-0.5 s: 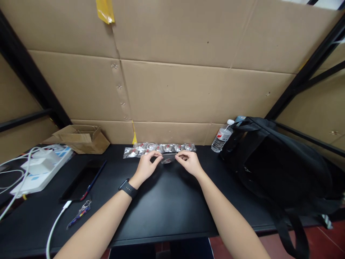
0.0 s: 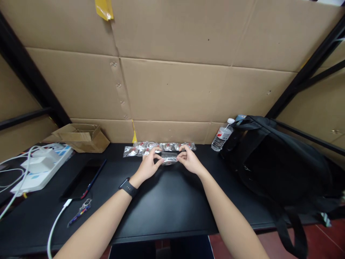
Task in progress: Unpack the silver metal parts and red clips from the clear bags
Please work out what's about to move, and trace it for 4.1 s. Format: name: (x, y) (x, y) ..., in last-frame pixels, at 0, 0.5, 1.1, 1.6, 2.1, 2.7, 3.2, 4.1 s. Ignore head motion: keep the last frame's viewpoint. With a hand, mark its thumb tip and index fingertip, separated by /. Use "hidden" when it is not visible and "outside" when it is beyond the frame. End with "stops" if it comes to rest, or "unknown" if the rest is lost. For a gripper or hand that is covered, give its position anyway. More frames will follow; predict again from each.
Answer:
clear plastic bag: (169, 158) (168, 159) (167, 161) (166, 161) (164, 162) (164, 157) (162, 162) (162, 162)
left hand: (163, 160)/(162, 151) (163, 162)/(167, 160) (164, 166)/(168, 159) (162, 159)/(163, 159) (160, 157)/(160, 159) (160, 163)/(163, 155) (149, 183)/(151, 174) (126, 222)/(130, 202)
right hand: (177, 158)/(178, 154) (176, 163)/(169, 156) (172, 165)/(165, 155) (169, 160)/(169, 153) (168, 168)/(163, 165) (168, 166)/(164, 157) (177, 180)/(178, 167) (205, 207)/(205, 191)

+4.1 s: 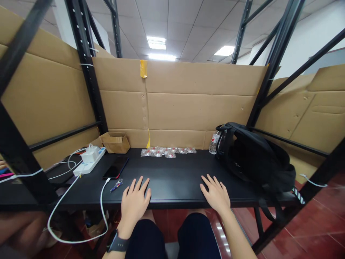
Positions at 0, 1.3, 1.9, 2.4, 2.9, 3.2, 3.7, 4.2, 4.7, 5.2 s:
clear plastic bag: (170, 155) (172, 155) (175, 157) (174, 155) (177, 155) (176, 151) (176, 147) (175, 149) (167, 143) (135, 146)
left hand: (148, 190)/(150, 179) (170, 154)/(173, 152) (171, 161)/(174, 159) (171, 157)/(174, 156) (173, 153)/(173, 150) (171, 150)/(169, 146) (173, 154)/(175, 155) (172, 155)/(173, 158) (164, 150)/(165, 151) (141, 152)/(143, 147)
right hand: (202, 185)/(203, 176) (174, 160)/(170, 153) (175, 161)/(174, 159) (176, 157)/(174, 157) (179, 146)/(178, 148) (177, 150)/(179, 145) (178, 148)/(179, 147) (180, 148)/(181, 144) (183, 148)/(183, 144) (180, 151)/(179, 147)

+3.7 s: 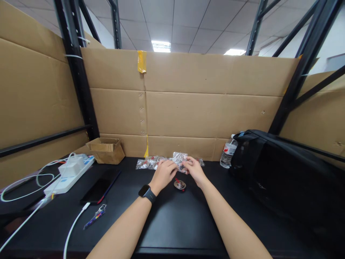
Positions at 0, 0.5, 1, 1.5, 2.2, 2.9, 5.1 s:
clear plastic bag: (180, 162) (179, 165) (169, 156) (127, 157) (127, 161) (127, 161) hidden
clear plastic bag: (142, 165) (142, 165) (142, 165) (142, 165) (145, 160) (179, 171) (127, 161)
silver disc with red clip: hidden hidden hidden hidden hidden (177, 168) (177, 178)
left hand: (176, 171)/(179, 171) (175, 172)/(176, 175) (164, 164)/(166, 165) (136, 164)/(138, 157) (144, 157)/(145, 157) (175, 169)/(176, 161) (156, 167)/(158, 164)
right hand: (182, 162)/(183, 159) (185, 162)/(186, 156) (188, 161)/(189, 155) (185, 165)/(184, 160) (184, 166)/(183, 162) (180, 168)/(179, 169) unknown

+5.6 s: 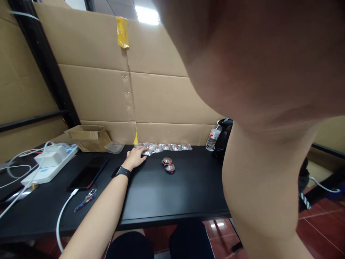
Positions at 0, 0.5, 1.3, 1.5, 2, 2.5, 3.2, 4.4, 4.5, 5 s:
clear plastic bag: (145, 150) (144, 150) (167, 156) (168, 155) (169, 151) (168, 149) (167, 150) (164, 148) (143, 145) (116, 147)
silver disc with red clip: hidden hidden (167, 159) (167, 159) (168, 159) (177, 165) stops
left hand: (145, 156)/(148, 149) (145, 155)/(147, 152) (163, 149)/(165, 150) (164, 150)/(166, 147) (161, 148)/(159, 145) (163, 151)/(164, 147) (163, 151)/(164, 145) (158, 152)/(160, 152) (143, 144)/(145, 144) (119, 147)/(119, 150)

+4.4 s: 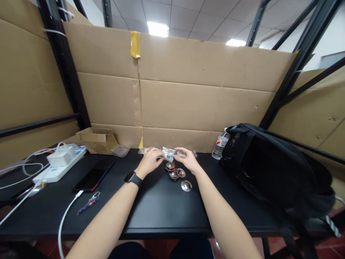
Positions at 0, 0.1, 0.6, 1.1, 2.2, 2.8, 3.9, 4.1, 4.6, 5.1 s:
clear plastic bag: (169, 154) (148, 150) (121, 150) (121, 151) (121, 151) (121, 151) (121, 151) (121, 151) hidden hidden
clear plastic bag: (142, 151) (142, 151) (142, 151) (147, 151) (168, 163) (173, 164) (172, 154) (167, 150) (121, 149) (122, 151)
silver disc with red clip: hidden hidden hidden hidden (168, 160) (173, 166) (165, 166) stops
left hand: (162, 157)/(164, 157) (147, 149)/(150, 148) (124, 150)/(124, 153) (146, 156)/(149, 149) (164, 156)/(167, 151) (172, 163)/(172, 158) (173, 166)/(172, 155) (163, 155)/(166, 155) (124, 150)/(122, 148) (157, 160)/(162, 152)
right hand: (175, 158)/(175, 150) (178, 154)/(179, 148) (178, 156)/(178, 151) (177, 158)/(176, 152) (173, 160)/(172, 156) (176, 156)/(176, 157) (176, 157)/(175, 153) (176, 155)/(174, 152) (175, 158)/(173, 156) (174, 161)/(173, 159)

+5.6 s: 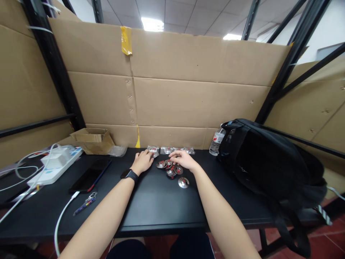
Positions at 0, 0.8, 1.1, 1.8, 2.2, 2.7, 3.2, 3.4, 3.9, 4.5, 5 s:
clear plastic bag: (154, 153) (155, 151) (170, 161) (170, 159) (169, 154) (169, 150) (148, 142) (117, 139) (113, 150) stops
silver disc with red clip: hidden (155, 148) (169, 160) (170, 162) (170, 165) stops
left hand: (152, 158)/(154, 155) (152, 147)/(154, 147) (168, 157)/(170, 158) (168, 155)/(169, 150) (165, 155)/(165, 150) (169, 160)/(167, 148) (148, 148)/(153, 145) (119, 144)/(120, 138) (133, 148)/(127, 142) (151, 156)/(152, 151) (147, 155)/(146, 152)
right hand: (170, 160)/(169, 158) (172, 153)/(171, 151) (170, 159)/(170, 157) (172, 155)/(172, 156) (174, 152)/(174, 150) (174, 153)/(175, 149) (172, 154)/(172, 151) (172, 155)/(172, 151) (173, 155)/(172, 152) (173, 153)/(173, 153) (171, 156)/(171, 156)

